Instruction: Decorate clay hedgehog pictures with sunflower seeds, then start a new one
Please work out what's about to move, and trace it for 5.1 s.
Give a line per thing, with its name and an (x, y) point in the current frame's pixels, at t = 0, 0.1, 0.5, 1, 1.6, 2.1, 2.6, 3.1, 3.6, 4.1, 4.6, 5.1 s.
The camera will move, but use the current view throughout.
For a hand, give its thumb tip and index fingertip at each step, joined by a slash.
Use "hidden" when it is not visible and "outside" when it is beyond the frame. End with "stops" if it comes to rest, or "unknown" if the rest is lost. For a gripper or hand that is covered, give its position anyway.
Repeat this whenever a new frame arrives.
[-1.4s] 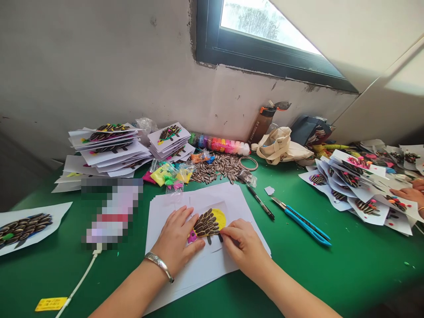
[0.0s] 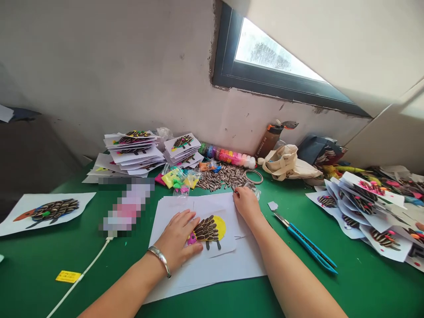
striped sunflower seed: hidden (233, 190) (236, 191) (220, 208) (220, 217) stops
right hand: (236, 193)/(234, 195) (237, 193)/(235, 195) (239, 192)/(236, 194) (225, 205)/(222, 205) (227, 216)/(220, 216) (225, 217)/(219, 218) (223, 219)/(219, 220) (228, 219)/(223, 222) (235, 208)/(230, 209) (237, 192)/(234, 193) (235, 192)/(231, 193) (236, 209)/(230, 207)

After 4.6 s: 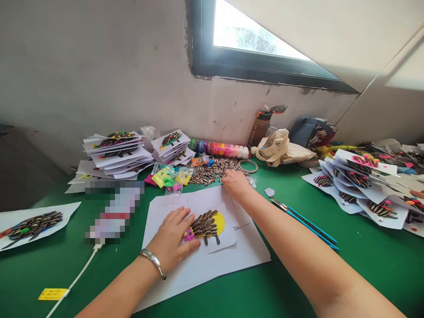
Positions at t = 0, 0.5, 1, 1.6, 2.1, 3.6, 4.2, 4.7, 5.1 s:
striped sunflower seed: hidden (226, 199) (215, 213) (214, 212) (217, 212) (215, 212) (215, 212) hidden hidden
right hand: (229, 183)/(226, 185) (230, 199)/(224, 199) (221, 212)/(217, 215) (220, 213)/(217, 216) (222, 213)/(221, 220) (230, 184)/(229, 185) (240, 187)/(235, 187) (229, 214)/(222, 215) (226, 215)/(220, 216)

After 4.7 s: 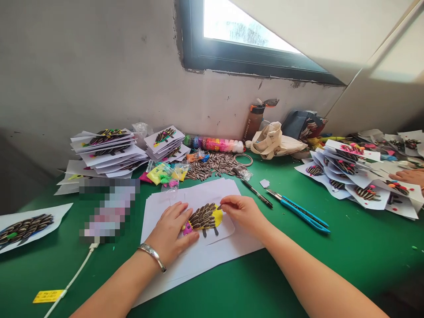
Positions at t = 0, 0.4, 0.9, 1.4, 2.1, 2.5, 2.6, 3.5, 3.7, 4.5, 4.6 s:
right hand: (225, 206)/(219, 207) (223, 208)/(217, 209) (224, 210)/(215, 210) (221, 209)/(216, 213) (223, 210)/(218, 212) (224, 211)/(222, 218) (223, 210)/(223, 219) (229, 175)/(229, 175) (223, 175)/(224, 171) (227, 214)/(220, 216) (227, 214)/(219, 217)

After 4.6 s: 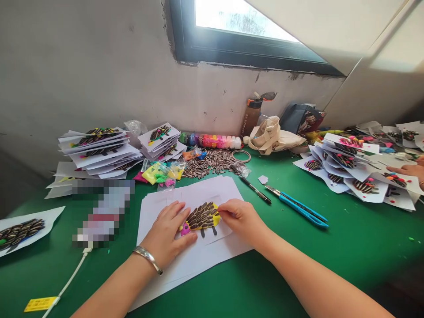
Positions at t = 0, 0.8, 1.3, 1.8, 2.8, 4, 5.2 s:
striped sunflower seed: hidden hidden hidden hidden (230, 170) (213, 219) (217, 219)
right hand: (225, 213)/(216, 216) (220, 214)/(214, 218) (222, 213)/(218, 218) (229, 201)/(224, 203) (239, 179)/(231, 177) (221, 217)/(212, 220) (223, 217)/(219, 221)

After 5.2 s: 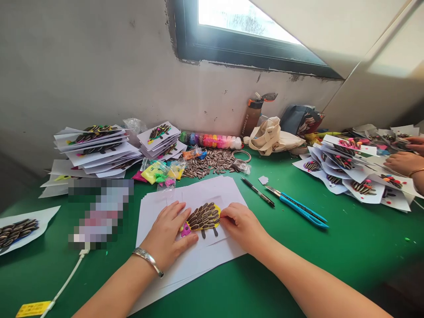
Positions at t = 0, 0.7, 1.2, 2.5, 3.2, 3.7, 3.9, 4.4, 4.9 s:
right hand: (224, 218)/(220, 222) (224, 218)/(219, 222) (231, 179)/(227, 183) (224, 220)/(218, 225) (226, 219)/(223, 221) (224, 218)/(223, 225) (224, 218)/(222, 226) (222, 218)/(219, 225) (238, 174)/(233, 177)

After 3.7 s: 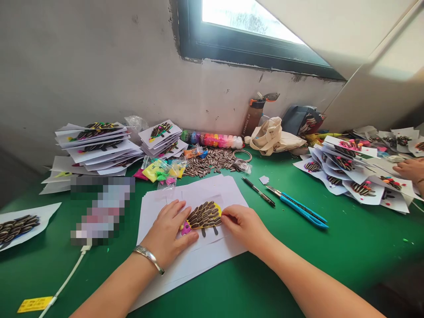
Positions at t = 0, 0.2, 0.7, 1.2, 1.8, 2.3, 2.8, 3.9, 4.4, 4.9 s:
striped sunflower seed: hidden hidden hidden hidden hidden (220, 168) (218, 203) stops
right hand: (225, 217)/(224, 224) (225, 217)/(223, 225) (223, 217)/(220, 223) (239, 173)/(233, 176) (224, 170)/(223, 174) (225, 173)/(220, 175) (224, 201)/(217, 202) (225, 203)/(220, 208) (229, 196)/(223, 199) (234, 172)/(233, 175)

